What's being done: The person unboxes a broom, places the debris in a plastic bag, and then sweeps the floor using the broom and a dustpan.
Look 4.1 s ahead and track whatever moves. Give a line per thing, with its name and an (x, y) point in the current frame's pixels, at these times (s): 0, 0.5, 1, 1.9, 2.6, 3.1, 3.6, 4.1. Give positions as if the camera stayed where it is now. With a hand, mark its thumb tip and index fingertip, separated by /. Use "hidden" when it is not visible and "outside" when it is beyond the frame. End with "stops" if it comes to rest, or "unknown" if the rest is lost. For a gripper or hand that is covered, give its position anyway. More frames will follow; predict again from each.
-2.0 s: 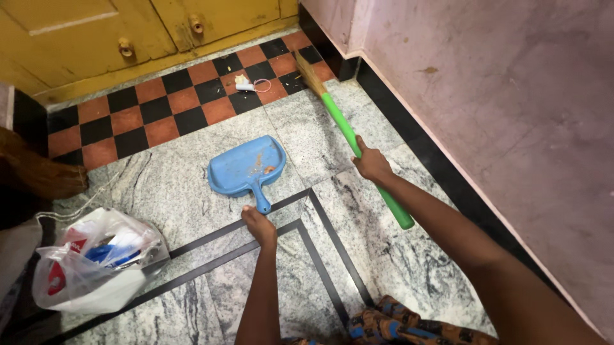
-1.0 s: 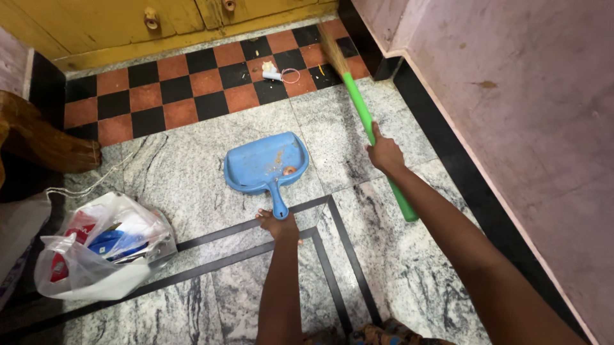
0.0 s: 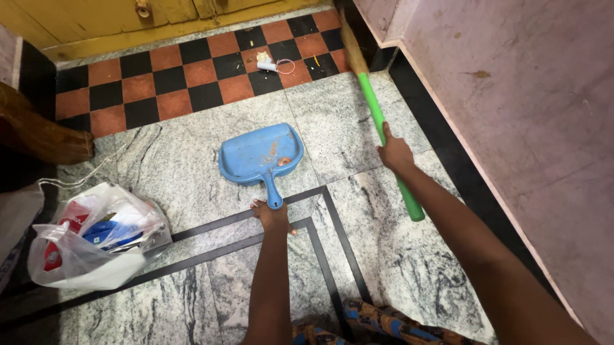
grass broom with green handle: (376, 110) (382, 94) (393, 82) (378, 86) (363, 31) (355, 62) (342, 85) (344, 76)
left hand: (294, 235)/(270, 203) (291, 235)/(272, 205) (290, 237)/(270, 205) (291, 237)/(266, 202) (287, 227)/(269, 204) (286, 229)/(270, 205) (281, 217)/(265, 202) (288, 235)/(268, 203)
right hand: (378, 146)/(388, 119) (386, 126)/(396, 95) (393, 125)/(403, 93) (381, 122)/(391, 91) (363, 84)/(377, 63) (364, 112)/(372, 82) (348, 121)/(356, 99) (348, 110)/(355, 90)

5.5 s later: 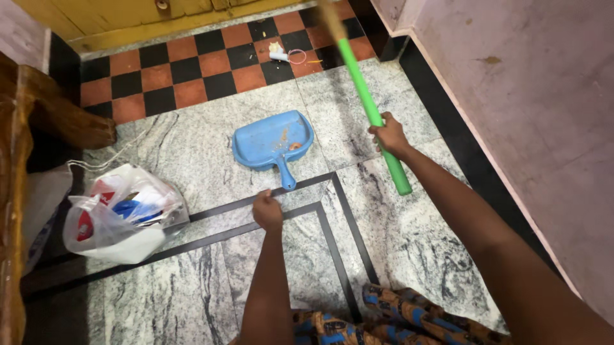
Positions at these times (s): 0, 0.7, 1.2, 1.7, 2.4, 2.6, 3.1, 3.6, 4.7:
grass broom with green handle: (362, 88) (357, 112) (363, 112) (352, 125) (378, 128) (364, 134) (380, 105) (366, 79) (334, 75)
blue plastic dustpan: (273, 141) (264, 108) (248, 57) (238, 111) (233, 126) (231, 121) (229, 119) (228, 111) (201, 104)
white T-shaped plastic piece: (278, 57) (278, 57) (278, 57) (278, 57) (278, 57) (278, 57) (278, 57) (278, 57) (258, 66)
thin pink ring: (296, 57) (296, 57) (296, 57) (296, 57) (296, 57) (296, 57) (296, 57) (296, 57) (278, 54)
pale pink onion scrap: hidden hidden hidden hidden (224, 140) (224, 138) (222, 135) (221, 127) (195, 124)
left hand: (278, 188)/(273, 187) (287, 142)/(284, 148) (248, 109)/(242, 115) (243, 146)/(233, 150) (229, 161)/(217, 157) (229, 161)/(215, 156) (226, 160)/(211, 153) (226, 154)/(213, 148) (202, 156)/(187, 151)
right hand: (369, 131)/(379, 115) (361, 140)/(376, 137) (364, 135)/(371, 142) (360, 163)/(368, 149) (380, 166)/(390, 153) (369, 172)/(379, 157) (387, 143)/(394, 128) (371, 113)/(380, 102) (352, 80)/(343, 66)

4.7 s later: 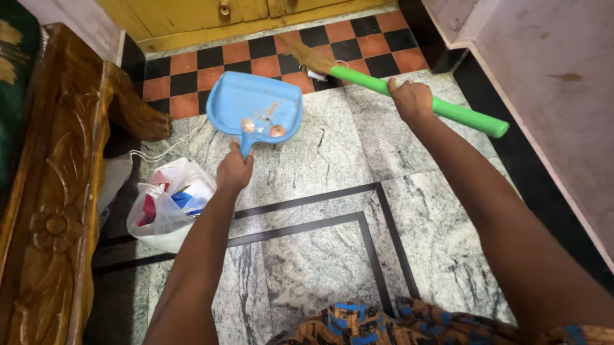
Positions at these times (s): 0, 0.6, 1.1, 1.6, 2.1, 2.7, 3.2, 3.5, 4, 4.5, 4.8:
grass broom with green handle: (384, 87) (432, 104) (398, 118) (379, 118) (285, 175) (305, 164) (295, 175) (300, 170) (317, 159) (269, 186) (297, 180)
blue plastic dustpan: (254, 107) (256, 130) (262, 125) (250, 130) (221, 141) (235, 140) (237, 133) (237, 134) (243, 135) (217, 120) (222, 123)
white T-shaped plastic piece: (316, 75) (298, 119) stops
thin pink ring: (340, 64) (316, 111) stops
pale pink onion scrap: (248, 126) (247, 144) (252, 139) (243, 144) (218, 158) (230, 155) (234, 149) (235, 149) (240, 151) (219, 140) (222, 142)
left hand: (251, 156)/(237, 150) (248, 167)/(235, 161) (251, 165)/(239, 155) (246, 166)/(231, 160) (228, 179)/(213, 177) (236, 178)/(222, 173) (242, 170)/(228, 166) (243, 169)/(230, 165) (246, 171)/(232, 168) (235, 159)/(221, 160) (236, 163)/(223, 163)
right hand: (403, 93)/(394, 79) (438, 120)/(442, 108) (413, 137)/(415, 121) (399, 150)/(397, 126) (292, 202)/(302, 193) (298, 182)/(302, 186) (298, 194)/(303, 191) (294, 178)/(299, 176) (309, 154)/(312, 159) (269, 202)/(278, 200) (291, 184)/(298, 185)

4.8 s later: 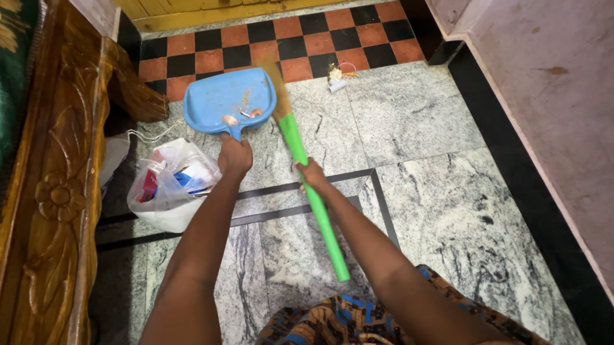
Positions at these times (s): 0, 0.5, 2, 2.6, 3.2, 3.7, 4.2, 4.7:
grass broom with green handle: (300, 159) (329, 155) (381, 185) (396, 152) (398, 172) (456, 153) (425, 162) (439, 129)
blue plastic dustpan: (230, 101) (228, 101) (270, 92) (272, 97) (276, 98) (273, 101) (277, 104) (283, 114)
pale pink onion scrap: (230, 120) (230, 120) (266, 112) (268, 115) (271, 116) (269, 118) (271, 120) (275, 126)
left hand: (244, 140)/(230, 141) (244, 141)/(230, 141) (272, 133)/(262, 131) (275, 137)/(263, 135) (276, 138)/(264, 135) (274, 141)/(261, 138) (275, 143)/(262, 138) (274, 146)/(263, 141)
right hand: (295, 163)/(301, 165) (327, 173)/(335, 168) (380, 192)/(392, 194) (388, 157)/(403, 163) (390, 175)/(401, 184) (448, 156)/(463, 166) (416, 164)/(428, 171) (429, 134)/(443, 137)

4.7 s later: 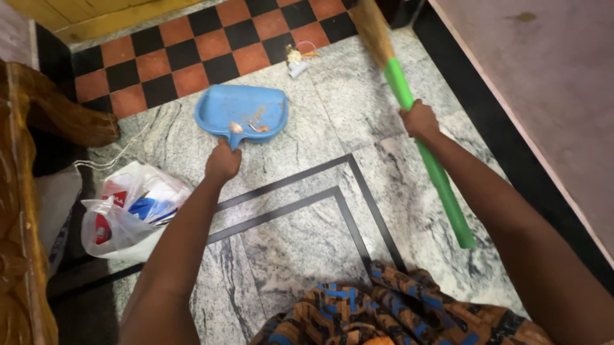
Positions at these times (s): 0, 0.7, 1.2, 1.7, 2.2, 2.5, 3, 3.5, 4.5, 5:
grass broom with green handle: (409, 103) (373, 91) (376, 104) (378, 128) (381, 136) (379, 129) (373, 116) (357, 134) (366, 133) (355, 149)
blue plastic dustpan: (242, 112) (271, 110) (263, 110) (261, 112) (258, 115) (261, 114) (246, 117) (243, 121) (233, 134) (233, 134)
white T-shaped plastic piece: (297, 69) (297, 69) (296, 68) (281, 103) (276, 124) (280, 122) (266, 125) (263, 127) (254, 139) (254, 143)
cream crumpled scrap: (294, 57) (294, 57) (281, 63) (248, 83) (235, 105) (239, 104) (225, 106) (222, 112) (212, 125) (208, 127)
thin pink ring: (306, 48) (306, 48) (283, 69) (257, 94) (251, 107) (247, 114) (233, 115) (231, 119) (221, 133) hidden
pale pink onion scrap: (235, 127) (257, 119) (250, 117) (248, 120) (247, 121) (249, 122) (234, 125) (231, 128) (221, 143) (219, 145)
left hand: (238, 149)/(225, 145) (249, 140)/(243, 135) (246, 133)/(239, 126) (241, 135)/(237, 132) (241, 135)/(235, 131) (242, 142)/(238, 134) (225, 146)/(218, 137) (226, 142)/(218, 138) (213, 164)/(206, 153) (211, 166)/(205, 154)
right hand: (399, 110)/(414, 111) (377, 103)/(382, 93) (387, 112)/(386, 105) (392, 138)/(384, 124) (399, 142)/(394, 134) (396, 141)/(394, 130) (380, 125)/(380, 113) (370, 140)/(359, 129) (376, 146)/(370, 127) (376, 155)/(358, 142)

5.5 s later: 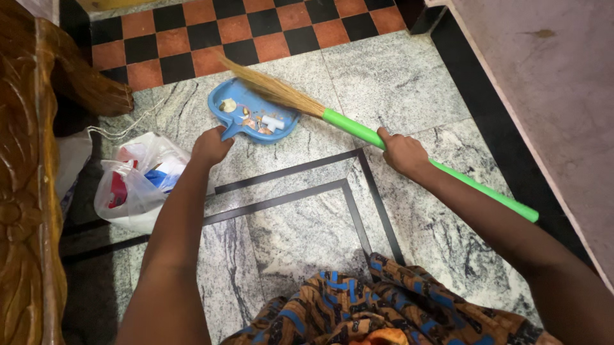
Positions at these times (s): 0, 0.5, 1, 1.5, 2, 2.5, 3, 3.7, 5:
grass broom with green handle: (372, 137) (375, 143) (390, 139) (398, 176) (390, 142) (376, 152) (337, 175) (332, 143) (368, 175)
blue plastic dustpan: (253, 110) (241, 100) (245, 96) (236, 95) (217, 90) (196, 87) (176, 75) (185, 85) (202, 69)
white T-shaped plastic piece: (272, 123) (264, 109) (268, 107) (260, 104) (244, 101) (226, 95) (207, 78) (215, 89) (231, 73)
cream crumpled scrap: (228, 105) (215, 98) (218, 95) (210, 97) (189, 92) (166, 91) (148, 92) (156, 95) (175, 84)
thin pink ring: hidden hidden (232, 105) (224, 104) (205, 98) (185, 94) (167, 90) (175, 96) (194, 83)
small yellow stick: hidden hidden (252, 106) (244, 104) (228, 102) (210, 96) (194, 86) (198, 92) (215, 78)
pale pink onion scrap: (250, 124) (240, 113) (244, 110) (237, 110) (219, 107) (200, 104) (185, 95) (191, 103) (210, 88)
left hand: (233, 140)/(227, 134) (227, 131)/(219, 126) (229, 131)/(222, 124) (222, 131)/(214, 126) (208, 129)/(197, 124) (195, 128)/(183, 125) (186, 119)/(174, 120) (192, 127)/(178, 124) (208, 115)/(197, 114)
right hand: (389, 152)/(383, 137) (389, 158)/(388, 145) (399, 165)/(405, 145) (407, 194)/(409, 183) (395, 167)/(404, 146) (383, 170)/(387, 155) (340, 192)/(344, 175) (325, 150)/(335, 150) (368, 185)/(373, 172)

